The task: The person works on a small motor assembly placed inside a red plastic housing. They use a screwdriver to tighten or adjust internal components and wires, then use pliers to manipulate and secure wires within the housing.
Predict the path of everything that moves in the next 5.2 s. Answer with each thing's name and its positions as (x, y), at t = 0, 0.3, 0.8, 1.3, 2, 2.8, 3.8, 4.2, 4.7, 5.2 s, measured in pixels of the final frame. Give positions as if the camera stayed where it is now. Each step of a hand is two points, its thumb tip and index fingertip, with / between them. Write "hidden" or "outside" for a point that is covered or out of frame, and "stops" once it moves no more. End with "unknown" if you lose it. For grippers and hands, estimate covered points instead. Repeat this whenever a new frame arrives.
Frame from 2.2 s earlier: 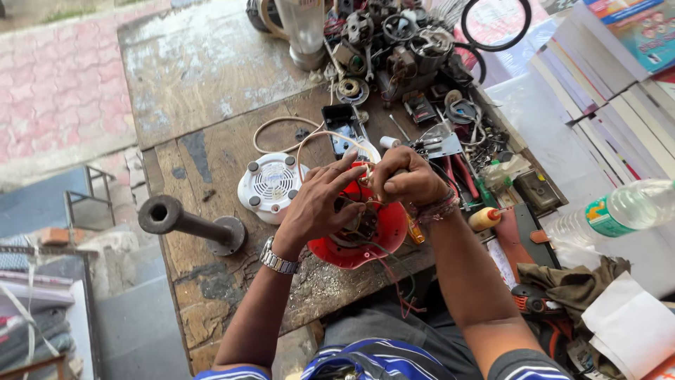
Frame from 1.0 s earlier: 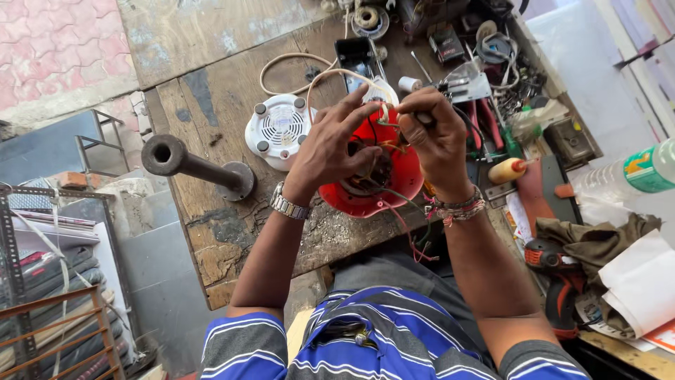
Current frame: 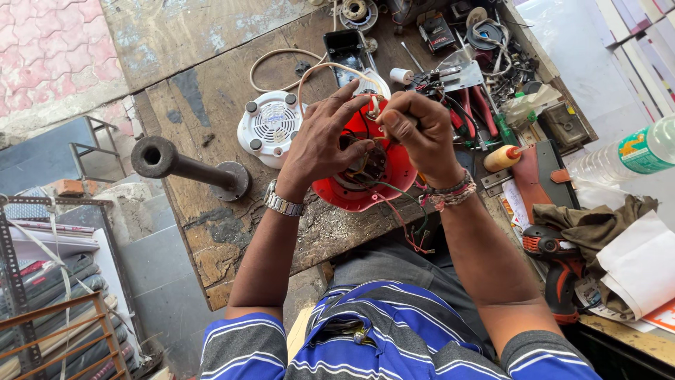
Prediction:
black-handled screwdriver: (402, 129) (401, 126) (397, 134) (413, 129) (420, 125) (396, 122) (399, 104) (401, 104) stops
left hand: (374, 150)/(368, 96) (372, 149)/(366, 95) (368, 161)/(362, 108) (379, 156)/(375, 102) (383, 154)/(381, 99) (373, 138)/(365, 74) (373, 141)/(370, 81) (372, 142)/(368, 84) stops
right hand: (391, 114)/(387, 122) (394, 108)/(388, 117) (383, 125)/(379, 129) (400, 119)/(395, 122) (405, 121)/(403, 123) (391, 98)/(384, 109) (389, 123)/(381, 130) (412, 97)/(398, 98) (408, 97)/(403, 92) (404, 95)/(394, 92)

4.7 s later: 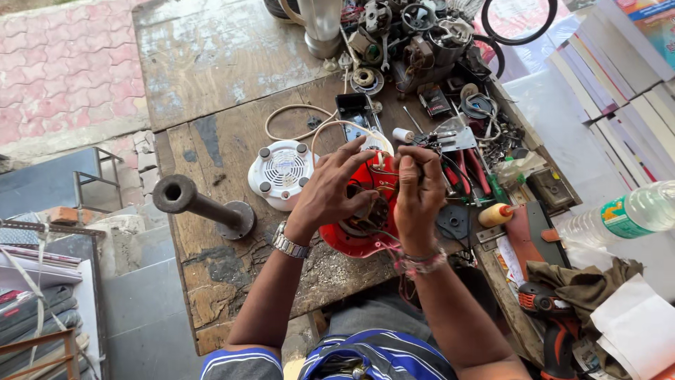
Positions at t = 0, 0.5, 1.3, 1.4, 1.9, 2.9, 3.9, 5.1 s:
right hand: (409, 163)/(404, 159) (405, 162)/(397, 159) (392, 187)/(387, 195) (396, 184)/(384, 187) (390, 187)/(387, 193) (400, 192)/(390, 193) (385, 175)/(391, 185) (392, 161)/(414, 156)

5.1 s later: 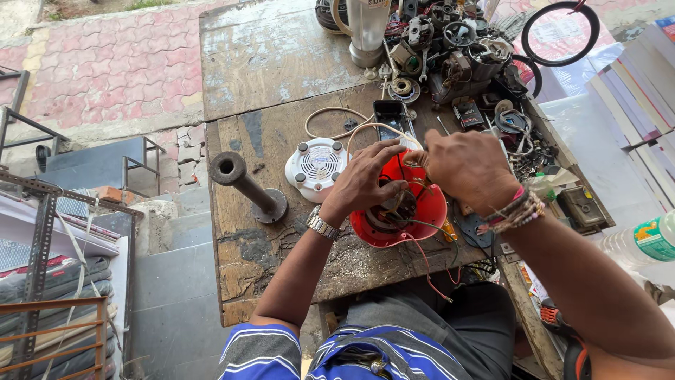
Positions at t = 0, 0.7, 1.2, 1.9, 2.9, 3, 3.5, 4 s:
red plastic housing with motor: (398, 202) (399, 200) (399, 200) (401, 202) (394, 200) (393, 198) (396, 182) (396, 177)
black-handled screwdriver: hidden (431, 169) (431, 169) (432, 169) (441, 179) (445, 179) (451, 160) (452, 150)
left hand: (406, 187)/(404, 144) (408, 189)/(405, 144) (407, 187)/(406, 146) (400, 172)/(396, 143) (360, 195)/(341, 172) (359, 187)/(345, 163) (382, 147)/(399, 120) (390, 163)/(384, 127)
right hand: (424, 157)/(445, 155) (409, 181)/(411, 141) (421, 174)/(446, 158) (420, 173)/(410, 140) (431, 188)/(426, 152) (434, 186)/(434, 149) (439, 165)/(449, 130) (444, 155)/(450, 122)

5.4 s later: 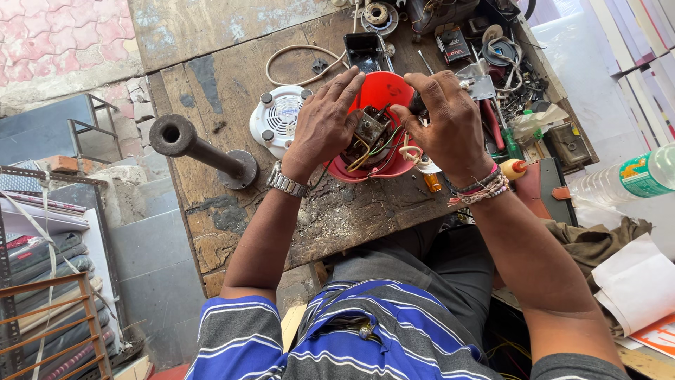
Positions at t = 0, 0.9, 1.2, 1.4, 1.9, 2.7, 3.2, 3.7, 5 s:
black-handled screwdriver: (416, 108) (408, 115) (396, 111) (399, 112) (397, 112) (406, 103) (413, 97) (416, 98) (418, 94)
right hand: (392, 111)/(408, 77) (418, 86)/(405, 89) (393, 96)/(387, 107) (401, 84)/(393, 94) (408, 91)/(398, 96) (397, 100)/(387, 103) (398, 91)/(396, 80) (407, 85)/(405, 80) (389, 101)/(414, 61)

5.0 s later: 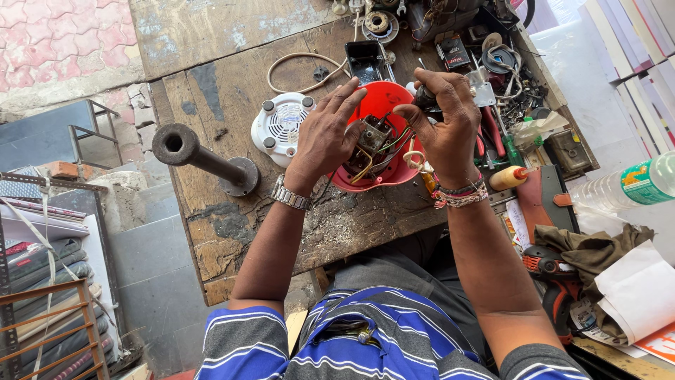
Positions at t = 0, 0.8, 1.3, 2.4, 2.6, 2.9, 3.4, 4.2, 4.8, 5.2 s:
black-handled screwdriver: (422, 104) (406, 115) (414, 107) (398, 112) (398, 109) (410, 110) (416, 114) (417, 117) (404, 113) (413, 102)
right hand: (392, 111)/(417, 72) (410, 93)/(402, 101) (405, 91)/(397, 84) (390, 117)/(390, 130) (382, 110)/(382, 111) (397, 120)/(392, 94) (399, 123)/(400, 91) (390, 115)/(386, 102) (403, 82)/(392, 82) (403, 83)/(398, 75)

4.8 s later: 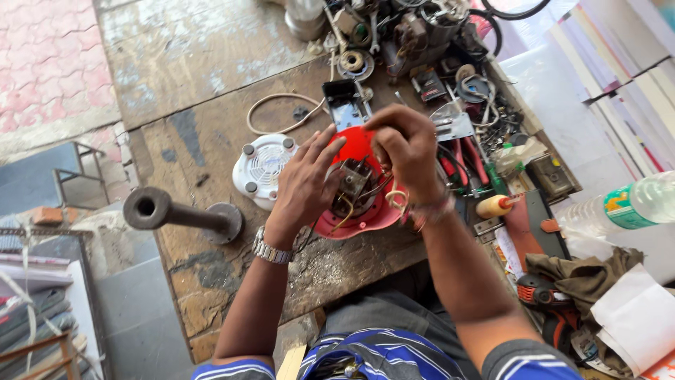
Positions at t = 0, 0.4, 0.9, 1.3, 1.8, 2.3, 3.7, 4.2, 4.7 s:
right hand: (382, 129)/(370, 129) (381, 132)/(376, 124) (372, 144)/(360, 150) (372, 132)/(379, 114) (354, 137)/(348, 138) (382, 116)/(372, 124) (371, 121)/(370, 124) (359, 160)/(358, 160) (372, 141)/(366, 146)

